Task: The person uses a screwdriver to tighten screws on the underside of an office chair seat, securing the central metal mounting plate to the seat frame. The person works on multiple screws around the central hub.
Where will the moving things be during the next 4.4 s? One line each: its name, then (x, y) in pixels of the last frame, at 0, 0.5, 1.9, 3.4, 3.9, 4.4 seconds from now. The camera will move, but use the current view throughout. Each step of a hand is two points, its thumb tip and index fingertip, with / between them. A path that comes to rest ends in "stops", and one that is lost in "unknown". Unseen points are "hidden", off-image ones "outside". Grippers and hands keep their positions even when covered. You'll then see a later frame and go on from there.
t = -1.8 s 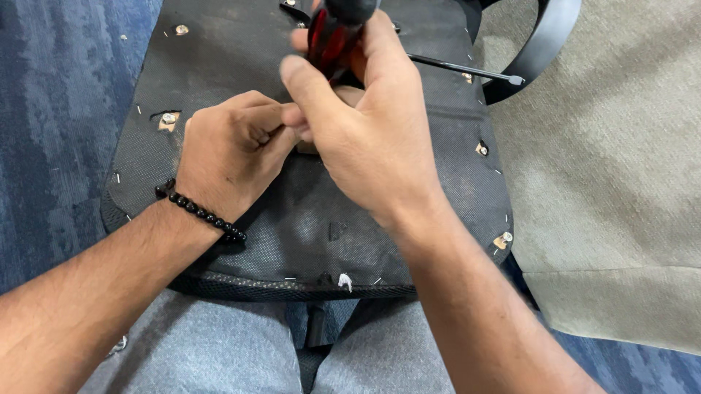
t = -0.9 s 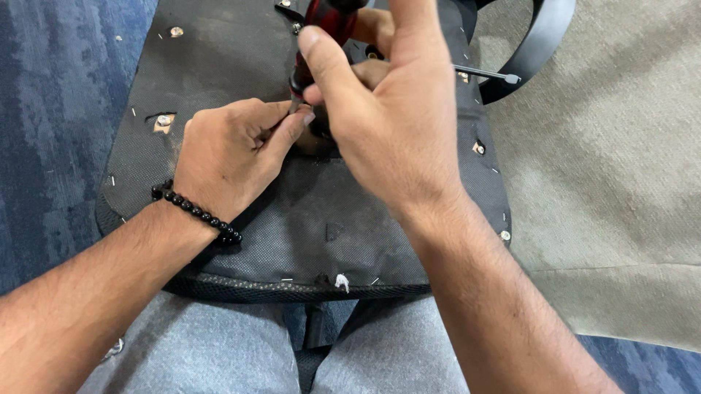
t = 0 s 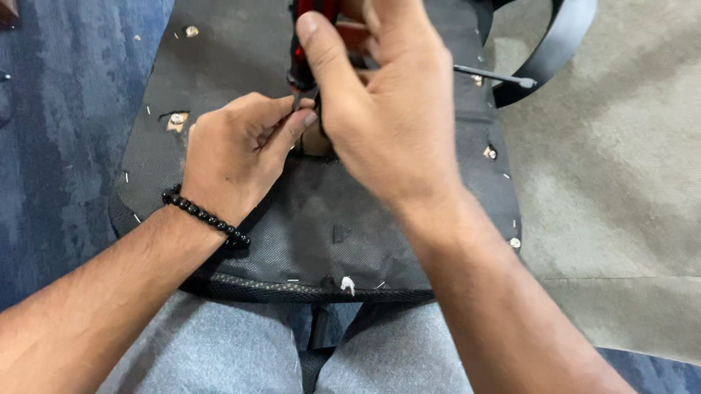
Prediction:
red and black screwdriver: (303, 46) (297, 35) (313, 40) (306, 71) (310, 41) (308, 52)
left hand: (307, 116)/(304, 103) (301, 131)/(295, 117) (305, 125)/(301, 112) (310, 124)/(293, 130) (304, 123)/(291, 124) (299, 127)/(289, 134)
right hand: (309, 22)/outside (291, 61)/outside (290, 14)/outside (285, 13)/(300, 21) (274, 46)/outside (259, 59)/outside

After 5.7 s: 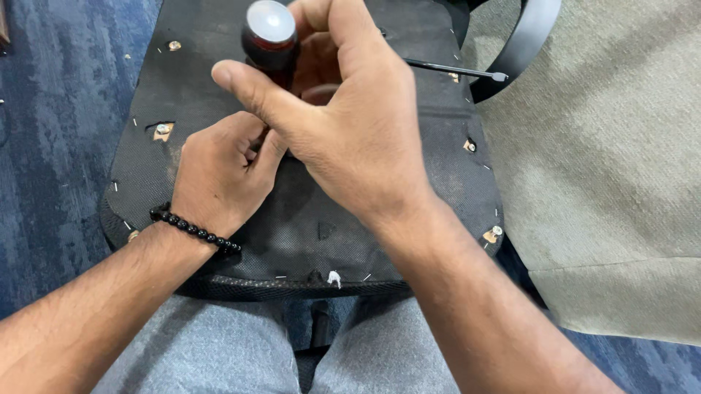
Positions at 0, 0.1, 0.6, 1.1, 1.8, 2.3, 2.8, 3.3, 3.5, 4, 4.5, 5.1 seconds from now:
red and black screwdriver: (272, 63) (284, 62) (303, 86) (270, 38) (317, 78) (278, 26) (276, 107) (244, 34) (264, 44) (274, 48) (283, 26) (292, 34)
left hand: (285, 130)/(268, 139) (285, 131)/(272, 133) (285, 135)/(285, 124) (286, 129)/(274, 133) (326, 118)/(318, 111) (302, 117)/(294, 136) (308, 107)/(297, 111) (269, 55)/(237, 40) (303, 88)/(299, 106) (310, 99)/(307, 120) (313, 105)/(301, 132) (306, 94)/(301, 109)
right hand: (229, 70)/(269, 35) (239, 80)/(280, 46) (233, 79)/(280, 63) (244, 41)/outside (251, 59)/(290, 39) (201, 4)/(279, 31) (236, 11)/(262, 95) (206, 63)/(228, 46) (216, 50)/(257, 39) (254, 13)/(262, 21) outside (248, 9)/outside

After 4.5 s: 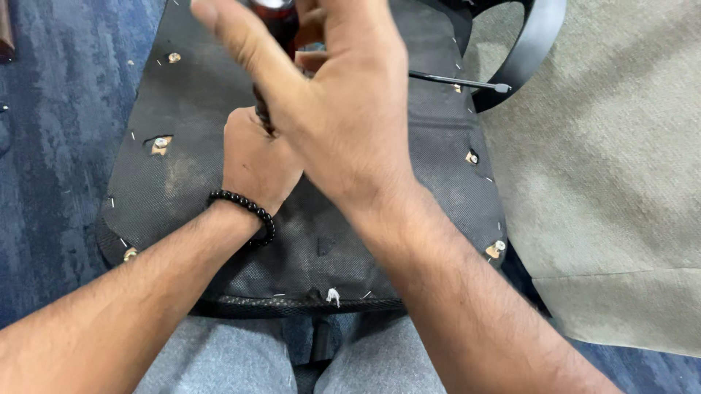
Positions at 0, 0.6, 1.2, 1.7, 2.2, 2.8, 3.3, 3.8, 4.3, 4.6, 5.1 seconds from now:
red and black screwdriver: (276, 44) (286, 51) (256, 46) (242, 54) (260, 50) (245, 63) (279, 104) (269, 82) (258, 61) (249, 69) (234, 83)
left hand: (309, 119)/(297, 147) (302, 109)/(297, 124) (302, 105)/(303, 136) (297, 103)/(298, 125) (305, 102)/(298, 123) (296, 106)/(289, 102) (304, 113)/(292, 151) (302, 127)/(293, 134) (304, 113)/(293, 144) (302, 114)/(289, 128) (310, 131)/(303, 144)
right hand: (215, 6)/outside (239, 30)/outside (237, 73)/(256, 2) (250, 93)/(248, 20) (211, 39)/outside (200, 55)/(259, 3) (193, 75)/(208, 55) (231, 61)/(256, 57) (217, 25)/(258, 75) outside/(225, 1) (194, 111)/(225, 65)

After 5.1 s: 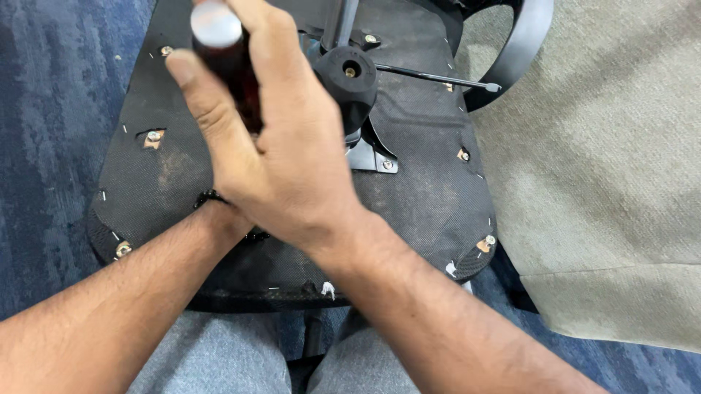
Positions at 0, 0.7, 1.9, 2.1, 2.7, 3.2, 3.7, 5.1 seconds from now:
red and black screwdriver: (237, 77) (268, 66) (256, 60) (297, 60) (284, 60) (248, 59) (264, 56) (264, 84)
left hand: (308, 127)/(301, 140) (296, 100)/(289, 138) (304, 110)/(305, 127) (306, 107)/(296, 134) (308, 111)/(312, 123) (300, 115)/(294, 137) (306, 107)/(297, 104) (304, 107)/(293, 138)
right hand: (203, 99)/(232, 57) (236, 43)/(245, 26) (259, 102)/(240, 9) (254, 61)/outside (270, 87)/(309, 23) (247, 96)/(250, 12) (223, 52)/outside outside/(246, 30)

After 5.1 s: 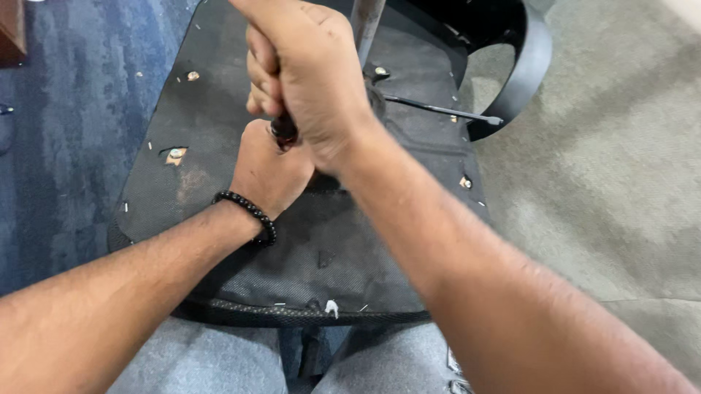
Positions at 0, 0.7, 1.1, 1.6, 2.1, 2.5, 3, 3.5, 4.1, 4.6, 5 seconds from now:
red and black screwdriver: (282, 109) (267, 63) (265, 82) (263, 103) (279, 116) (306, 76) (246, 82) (296, 61) (316, 82) (274, 138) (313, 103)
left hand: (316, 131)/(303, 159) (321, 137)/(308, 135) (310, 132)/(298, 140) (318, 149)/(305, 144) (313, 135)/(301, 162) (330, 149)/(314, 145) (308, 106)/(292, 84) (323, 147)/(308, 152) (350, 111)/(330, 115) (316, 141)/(300, 156) (312, 128)/(305, 162)
right hand: outside/(270, 63) (231, 38)/(254, 42) (220, 15)/(229, 68) (278, 73)/(267, 93) (288, 38)/(284, 52) (284, 58)/(305, 59) (207, 76)/(232, 87) (262, 12)/(270, 48) (284, 94)/(310, 90) (241, 48)/(267, 73) (310, 29)/(359, 60)

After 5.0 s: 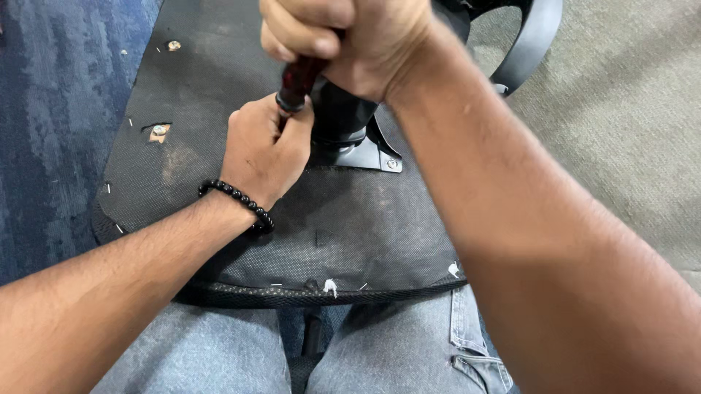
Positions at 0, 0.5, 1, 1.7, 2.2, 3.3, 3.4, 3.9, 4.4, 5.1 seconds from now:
red and black screwdriver: (303, 68) (288, 67) (272, 65) (260, 83) (265, 74) (276, 54) (275, 79) (273, 64) (282, 68) (298, 74)
left hand: (304, 98)/(298, 136) (310, 113)/(297, 123) (292, 90)/(290, 131) (293, 96)/(286, 131) (302, 108)/(291, 138) (295, 88)/(295, 120) (298, 100)/(298, 115) (299, 94)/(294, 124) (298, 95)/(292, 131) (314, 94)/(299, 138)
right hand: outside/(352, 14) (190, 17)/(196, 71) outside/(250, 21) (208, 8)/(241, 34) (194, 11)/(205, 52) unknown

